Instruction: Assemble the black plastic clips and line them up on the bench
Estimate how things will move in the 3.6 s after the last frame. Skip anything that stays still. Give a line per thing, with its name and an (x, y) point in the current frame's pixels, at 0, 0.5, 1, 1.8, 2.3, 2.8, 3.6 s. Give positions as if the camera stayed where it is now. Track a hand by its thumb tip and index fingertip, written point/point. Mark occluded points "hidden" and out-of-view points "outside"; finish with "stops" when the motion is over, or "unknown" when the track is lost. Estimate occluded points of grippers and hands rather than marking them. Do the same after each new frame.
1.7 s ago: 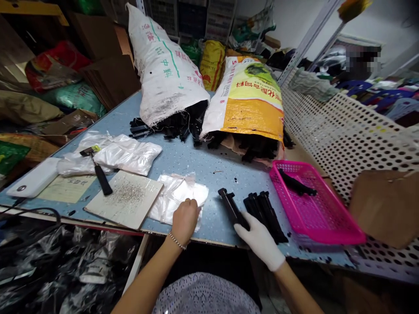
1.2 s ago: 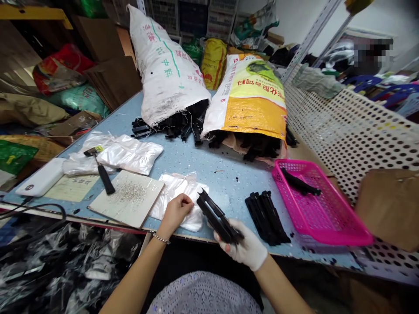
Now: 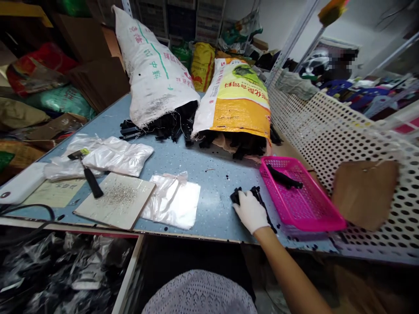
black plastic clip: (237, 198) (224, 196) (215, 206) (192, 204) hidden hidden hidden
black plastic clip: (261, 203) (261, 203) (261, 203) (261, 203) (253, 194) (218, 195) (212, 205)
clear plastic bag: hidden hidden (178, 200) (191, 203) hidden hidden hidden
right hand: (237, 202)/(238, 195) (230, 209)/(229, 199) (223, 216)/(218, 224) (196, 229)/(189, 221) (247, 196)/(253, 188) (227, 215)/(227, 206) (218, 208)/(211, 220)

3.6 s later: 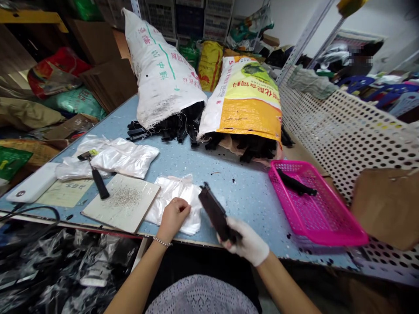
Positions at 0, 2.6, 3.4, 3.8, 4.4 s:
black plastic clip: hidden (245, 168) (223, 206) (213, 197) (217, 199)
left hand: (188, 206)/(189, 210) (205, 206)/(210, 200) (229, 200)/(226, 205) (220, 187)/(220, 189) (219, 198)/(216, 195)
right hand: (224, 216)/(216, 227) (245, 177)/(244, 169) (231, 187)/(231, 194) (215, 229)/(221, 224) (212, 222)/(222, 247)

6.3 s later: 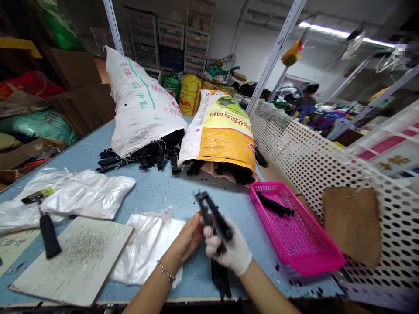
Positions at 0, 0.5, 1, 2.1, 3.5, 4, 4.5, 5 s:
black plastic clip: (214, 219) (187, 251) (190, 261) (213, 260) (217, 289) stops
black plastic clip: hidden hidden hidden hidden (188, 277) (190, 281) (187, 258) (209, 261)
left hand: (200, 215)/(211, 212) (188, 230)/(191, 226) (191, 228)/(195, 239) (205, 242)/(200, 226) (198, 251)/(197, 229) (197, 255)/(195, 232) (188, 235)/(187, 225) (195, 239)/(190, 222)
right hand: (218, 213)/(204, 222) (209, 228)/(207, 230) (211, 230)/(213, 226) (217, 170)/(222, 169) (201, 229)/(208, 229) (206, 229)/(207, 252) (202, 217)/(204, 223) (219, 171)/(221, 171)

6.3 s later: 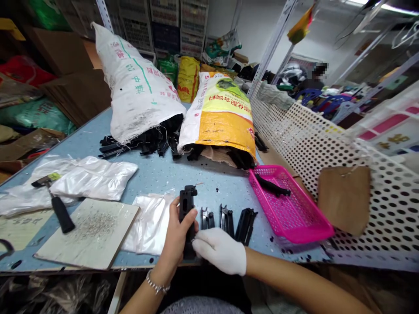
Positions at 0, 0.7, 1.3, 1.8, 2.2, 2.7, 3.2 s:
black plastic clip: (245, 228) (245, 228) (245, 228) (245, 228) (247, 221) (241, 212) (245, 225)
black plastic clip: (227, 223) (227, 223) (227, 223) (227, 223) (227, 223) (230, 225) (235, 227)
black plastic clip: (188, 218) (207, 230) stops
black plastic clip: hidden hidden (194, 222) (179, 230) (191, 231) (190, 225) (179, 289)
left hand: (192, 207)/(186, 200) (194, 215)/(192, 203) (202, 215)/(201, 207) (185, 212)/(185, 215) (196, 216)/(193, 215) (185, 210)/(194, 212) (191, 254)/(200, 294)
right hand: (194, 243)/(201, 254) (196, 155)/(198, 155) (204, 204)/(205, 201) (184, 264)/(193, 264) (237, 232)/(243, 218) (240, 225)/(239, 210) (204, 274)/(195, 248)

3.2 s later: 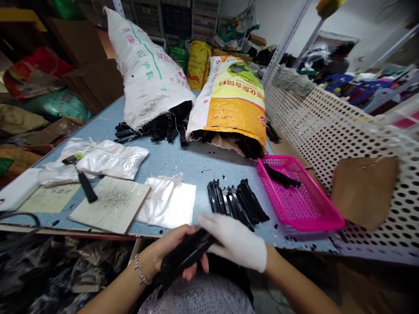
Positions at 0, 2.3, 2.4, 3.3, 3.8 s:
black plastic clip: (215, 199) (208, 177) (207, 176) (192, 217) (186, 226)
clear plastic bag: hidden hidden hidden (168, 198) (154, 201)
right hand: (208, 245)/(200, 223) (224, 177)/(214, 169) (223, 179)/(215, 169) (204, 215)/(199, 228) (202, 213)/(189, 236)

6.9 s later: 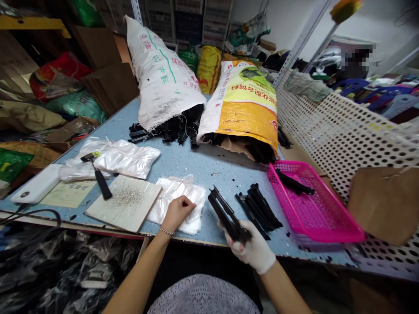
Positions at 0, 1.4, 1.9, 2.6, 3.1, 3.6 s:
black plastic clip: (253, 215) (252, 213) (246, 213) (213, 221) (206, 221) (169, 255)
clear plastic bag: hidden hidden hidden (183, 201) (188, 199) (171, 247)
right hand: (237, 218)/(224, 229) (262, 229)/(269, 216) (255, 228)/(259, 227) (220, 223)/(210, 236) (211, 217)/(203, 233) (223, 239)/(218, 220)

